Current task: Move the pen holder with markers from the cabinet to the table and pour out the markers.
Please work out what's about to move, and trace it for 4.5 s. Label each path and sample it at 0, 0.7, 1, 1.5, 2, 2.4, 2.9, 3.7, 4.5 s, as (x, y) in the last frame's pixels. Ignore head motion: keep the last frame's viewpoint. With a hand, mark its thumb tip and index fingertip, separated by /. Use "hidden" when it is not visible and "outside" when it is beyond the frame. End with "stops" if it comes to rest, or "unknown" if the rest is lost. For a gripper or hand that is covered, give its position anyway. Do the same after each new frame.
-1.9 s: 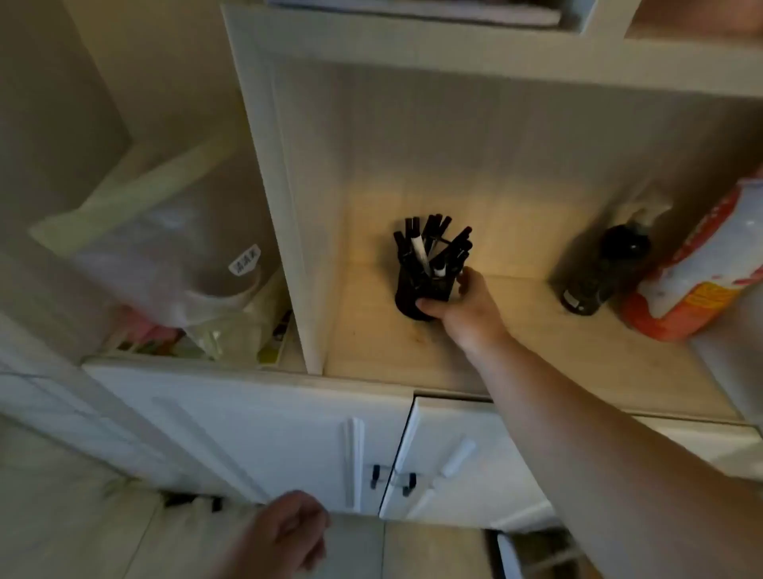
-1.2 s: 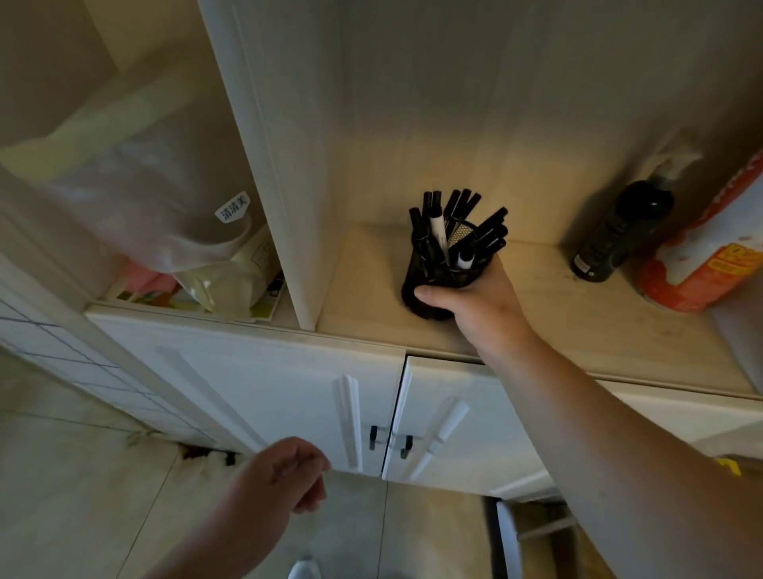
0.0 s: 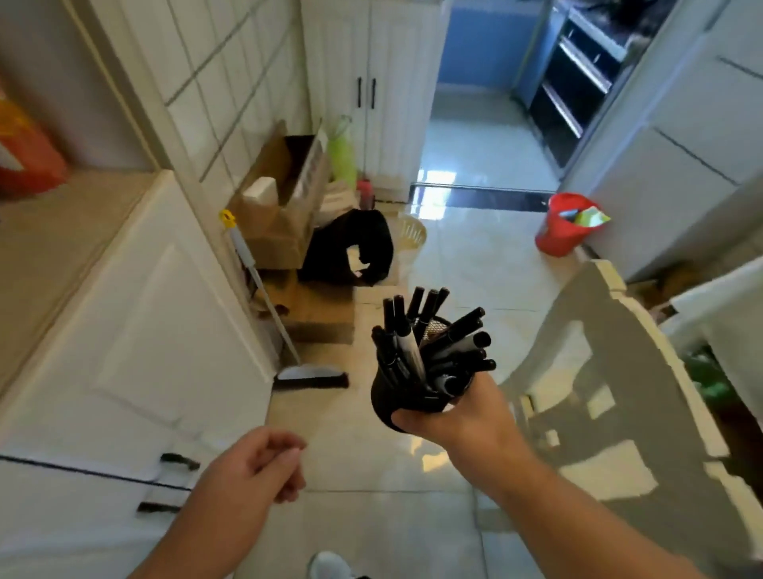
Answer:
black mesh pen holder: (417, 382) outside outside outside hidden outside outside outside outside
left hand: (291, 455)/(304, 457) outside outside outside outside outside outside outside outside
right hand: (401, 420)/(406, 366) outside outside outside unknown

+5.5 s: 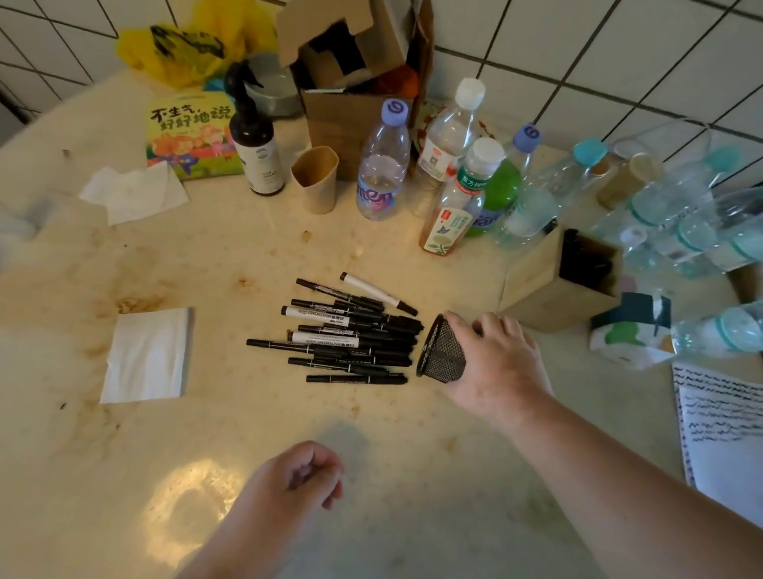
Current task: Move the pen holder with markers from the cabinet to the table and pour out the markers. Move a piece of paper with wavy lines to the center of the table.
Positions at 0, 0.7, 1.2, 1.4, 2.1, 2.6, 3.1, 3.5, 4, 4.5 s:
black mesh pen holder: (448, 350) (465, 366) (468, 372) stops
paper with a few wavy lines: (725, 442) (725, 442) (725, 442) (725, 442) (725, 442) (725, 442) (718, 490) (749, 505) (625, 479) (540, 473)
left hand: (333, 472)/(342, 483) (348, 478)/(364, 486) (421, 525)/(452, 537) outside outside outside outside outside (552, 544)/(568, 557) outside
right hand: (445, 377)/(450, 308) (447, 404)/(474, 345) (521, 462)/(530, 442) (581, 548)/(589, 536) outside outside outside outside outside outside

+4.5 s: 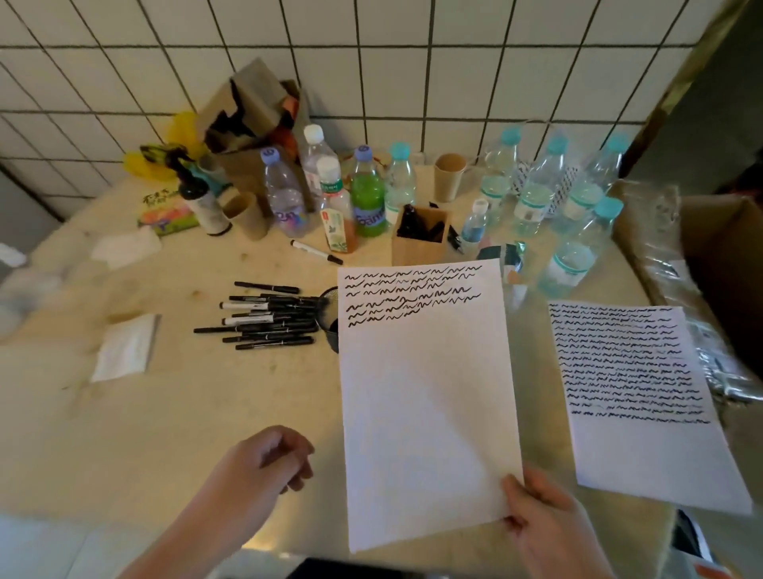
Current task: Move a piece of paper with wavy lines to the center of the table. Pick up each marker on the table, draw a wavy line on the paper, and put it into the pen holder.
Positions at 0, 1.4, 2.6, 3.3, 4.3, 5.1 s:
paper with a few wavy lines: (427, 400) (220, 399) (238, 443) (224, 453) stops
black marker: (274, 344) (274, 344) (274, 344) (271, 342) (225, 392) (234, 391)
left hand: (295, 457)/(312, 463) (181, 378)/(183, 368) (208, 362)/(218, 341) (203, 359)/(220, 343) (197, 395)/(199, 404) (211, 369)/(205, 379)
right hand: (492, 484)/(492, 468) (261, 372)/(274, 364) (275, 353)/(273, 336) (269, 345)/(269, 339) (206, 385)/(214, 399) (217, 387)/(208, 399)

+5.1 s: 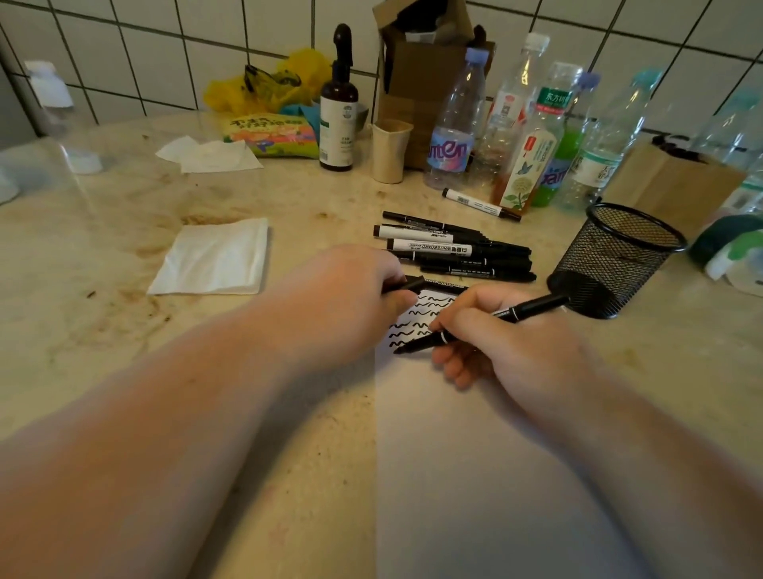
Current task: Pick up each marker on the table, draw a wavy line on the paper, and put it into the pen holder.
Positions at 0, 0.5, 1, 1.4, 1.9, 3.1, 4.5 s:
black marker: (483, 324) (480, 329) (510, 313) (533, 289) (503, 292) (644, 234) (634, 244)
black marker: (441, 288) (441, 288) (441, 288) (441, 288) (441, 288) (441, 288) (508, 293)
left hand: (419, 288)/(399, 309) (421, 287)/(398, 313) (421, 296)/(412, 301) (417, 300)/(421, 289) (443, 301)/(430, 317) (412, 296)/(410, 307) (461, 300)/(460, 320)
right hand: (441, 316)/(431, 334) (439, 322)/(433, 342) (471, 304)/(459, 323) (495, 271)/(493, 282) (480, 282)/(484, 295) (661, 196)/(680, 193) (489, 278)/(458, 289)

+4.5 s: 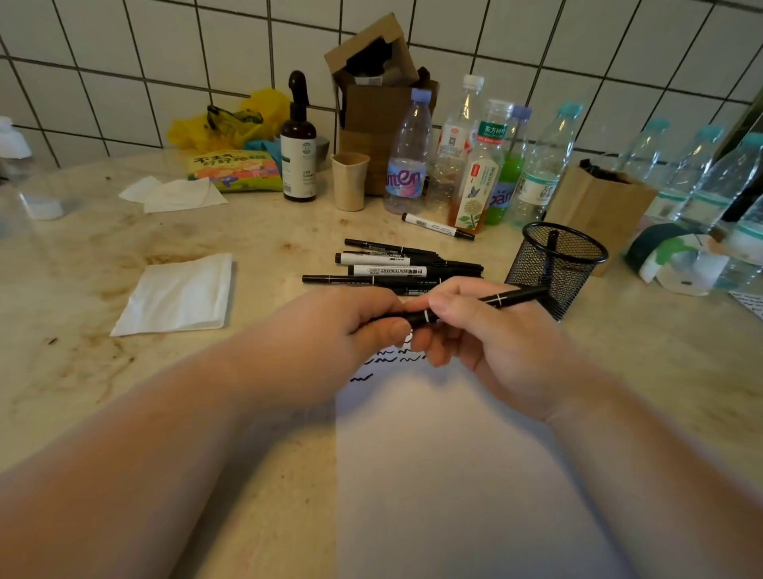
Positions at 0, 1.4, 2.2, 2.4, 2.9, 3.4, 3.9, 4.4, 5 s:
black marker: (459, 309) (454, 335) (486, 291) (457, 301) (450, 307) (493, 266) (616, 228) (544, 246) (544, 246)
left hand: (410, 321)/(410, 339) (392, 318)/(379, 325) (374, 305)/(382, 318) (383, 311)/(387, 330) (396, 314)/(391, 337) (415, 318)/(408, 318) (398, 325)/(392, 336) (399, 325)/(391, 339) (401, 328)/(386, 344)
right hand: (430, 300)/(406, 311) (415, 335)/(423, 351) (478, 274)/(451, 285) (454, 293)/(451, 295) (453, 299)/(440, 301) (498, 242)/(482, 257) (623, 209)/(596, 211) (530, 244)/(525, 228) (457, 314)/(449, 280)

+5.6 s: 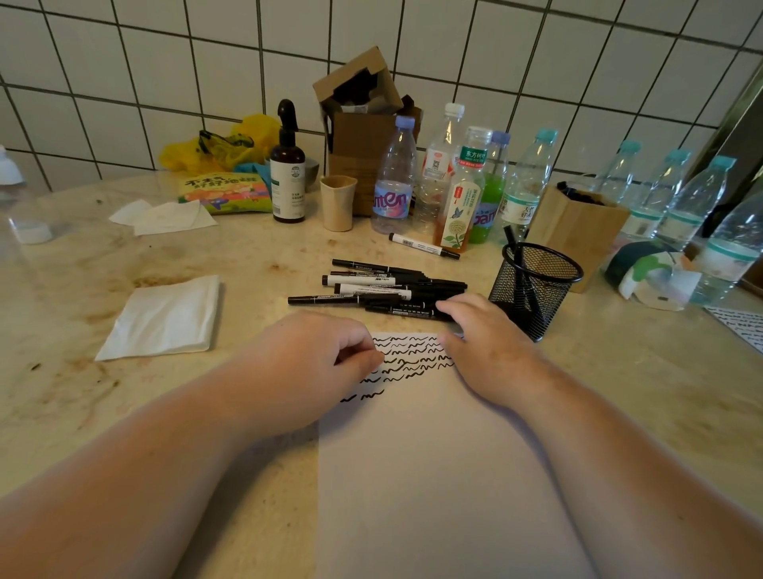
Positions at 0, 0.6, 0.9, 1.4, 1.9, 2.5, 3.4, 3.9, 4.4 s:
black marker: (417, 312) (432, 330) (468, 296) (448, 332) (469, 354) (470, 333) (456, 350) (474, 330) (447, 330)
left hand: (384, 349)/(369, 369) (384, 349)/(369, 369) (379, 347)/(376, 356) (399, 348)/(390, 369) (417, 378)/(397, 414) (357, 298)/(353, 328) (373, 355)/(368, 368) (369, 357)/(365, 367) (372, 355)/(376, 356)
right hand: (443, 326)/(438, 295) (446, 333)/(443, 331) (457, 310)/(455, 302) (423, 310)/(390, 329) (421, 354)/(399, 356) (428, 330)/(432, 348) (417, 348)/(422, 369) (435, 325)/(442, 348) (435, 311)/(429, 326)

